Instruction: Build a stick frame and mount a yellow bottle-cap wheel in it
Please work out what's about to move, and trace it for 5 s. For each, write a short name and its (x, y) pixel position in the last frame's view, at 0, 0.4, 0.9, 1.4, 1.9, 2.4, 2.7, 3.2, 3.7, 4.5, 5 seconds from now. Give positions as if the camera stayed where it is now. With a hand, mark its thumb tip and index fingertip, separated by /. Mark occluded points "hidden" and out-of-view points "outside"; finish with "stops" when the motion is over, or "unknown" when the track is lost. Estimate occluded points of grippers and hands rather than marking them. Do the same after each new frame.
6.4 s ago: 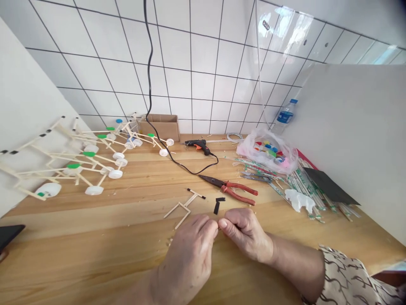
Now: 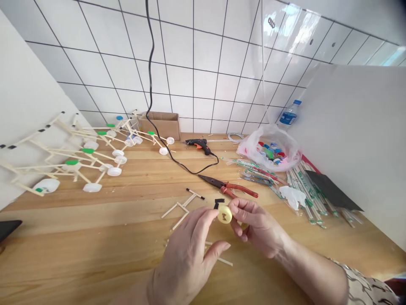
yellow bottle cap: (225, 214) (213, 223) (215, 226) (217, 230) (219, 229) (217, 231) (216, 227) (218, 227) stops
yellow bottle cap: (244, 225) (230, 225) (229, 221) (229, 225) (226, 224) (222, 228) (220, 224) (222, 224) stops
left hand: (221, 236)/(221, 219) (213, 226)/(219, 216) (219, 234)/(221, 217) (223, 238)/(225, 221) (219, 234)/(225, 220) (215, 234)/(223, 219) (214, 231)/(221, 218) (218, 233)/(224, 216) stops
right hand: (231, 206)/(233, 213) (227, 224)/(220, 221) (227, 229)/(222, 206) (222, 235)/(221, 209) (224, 237)/(217, 208) (223, 236)/(212, 209) (225, 228)/(216, 214) (224, 231)/(221, 220) (224, 233)/(222, 220) (224, 237)/(222, 224) (225, 237)/(224, 224)

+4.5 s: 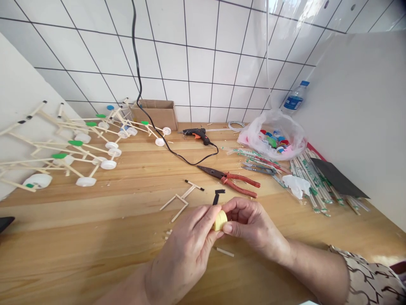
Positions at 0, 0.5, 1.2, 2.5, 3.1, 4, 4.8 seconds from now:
yellow bottle cap: (218, 222) (219, 221) (217, 225) (206, 214) (209, 219) (214, 223) (215, 224)
yellow bottle cap: (223, 219) (224, 218) (223, 223) (213, 214) (215, 221) (221, 223) (219, 223)
short wooden stick: (225, 252) (225, 252) (225, 252) (226, 221) (225, 224) (229, 225) hidden
left hand: (215, 226)/(226, 213) (217, 228)/(225, 210) (219, 232)/(228, 223) (211, 220)/(218, 208) (214, 227)/(218, 211) (215, 230)/(222, 227) (213, 236)/(216, 232)
right hand: (224, 231)/(222, 216) (225, 230)/(224, 217) (223, 236)/(222, 213) (236, 225)/(229, 226) (244, 229)/(229, 231) (230, 224)/(233, 234) (225, 222)/(226, 228)

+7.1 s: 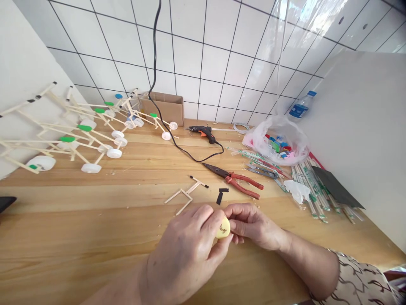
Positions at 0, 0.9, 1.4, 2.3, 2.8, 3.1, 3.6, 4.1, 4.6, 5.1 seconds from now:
yellow bottle cap: (223, 228) (222, 221) (222, 215) (220, 216) hidden hidden hidden (240, 241) stops
yellow bottle cap: hidden (232, 222) (236, 215) (230, 204) (234, 217) (234, 217) (233, 218) (242, 205) (233, 220) (220, 209)
left hand: (220, 229)/(225, 228) (232, 228)/(231, 233) (226, 211)/(227, 220) (226, 210)/(224, 218) (223, 248)/(237, 250) (225, 261)/(243, 254) (222, 257)/(243, 250) (226, 250)/(243, 238) (233, 224)/(237, 211) (221, 215)/(223, 202)
right hand: (228, 225)/(221, 229) (235, 221)/(232, 231) (235, 216)/(229, 220) (233, 208)/(229, 211) (237, 201)/(235, 210) (243, 206)/(238, 212) (238, 226)/(224, 220) (250, 199)/(232, 200) (242, 215)/(223, 207) (273, 163)/(269, 161)

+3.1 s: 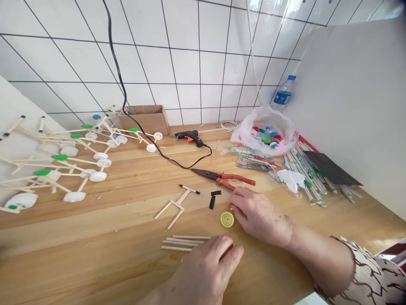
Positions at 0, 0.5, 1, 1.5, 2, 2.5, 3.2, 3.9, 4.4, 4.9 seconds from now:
yellow bottle cap: (227, 219) (227, 221) (228, 208) (222, 225) (208, 215) (203, 211) (203, 213) (198, 210) (199, 211) (201, 212)
small metal snips: (254, 165) (254, 165) (254, 165) (254, 165) (254, 165) (253, 165) (254, 158) (233, 215) (226, 219) (224, 222)
left hand: (222, 268)/(241, 257) (218, 264)/(240, 252) (222, 256)/(239, 240) (222, 230)/(224, 216) (209, 222)/(210, 208) (207, 216)/(210, 202) (207, 221)/(212, 200) (203, 219)/(207, 198) (205, 219)/(208, 202) (207, 222)/(210, 201)
right hand: (236, 206)/(232, 213) (232, 228)/(217, 224) (233, 202)/(218, 204) (226, 220)/(210, 213) (262, 155)/(259, 154) (254, 168)/(250, 164) (255, 163)/(254, 164) (232, 207)/(223, 226) (225, 220)/(222, 235) (224, 225)/(236, 246)

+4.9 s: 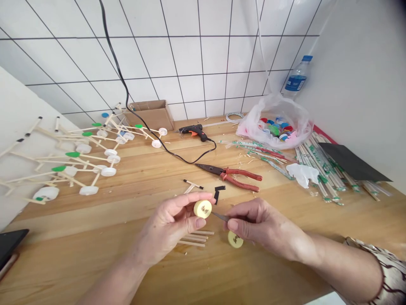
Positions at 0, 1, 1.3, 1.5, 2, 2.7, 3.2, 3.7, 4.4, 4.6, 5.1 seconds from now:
yellow bottle cap: (202, 208) (207, 214) (206, 215) (206, 215) (206, 218) (208, 220) (210, 215) (207, 211) (207, 217) (209, 220) (208, 221)
left hand: (208, 218)/(212, 197) (211, 224)/(214, 206) (209, 226)/(212, 205) (208, 225)/(211, 205) (206, 228)/(212, 208) (209, 227)/(215, 210) (211, 224)/(216, 207) (210, 221)/(213, 201) (211, 229)/(213, 210) stops
right hand: (224, 223)/(237, 244) (229, 223)/(223, 228) (231, 223)/(227, 230) (231, 222)/(232, 233) (232, 228)/(233, 233) (228, 230)/(234, 243) (232, 231)/(235, 233) (230, 225)/(237, 232) (232, 226)/(235, 231) (235, 230)/(237, 236) (233, 233)/(235, 236)

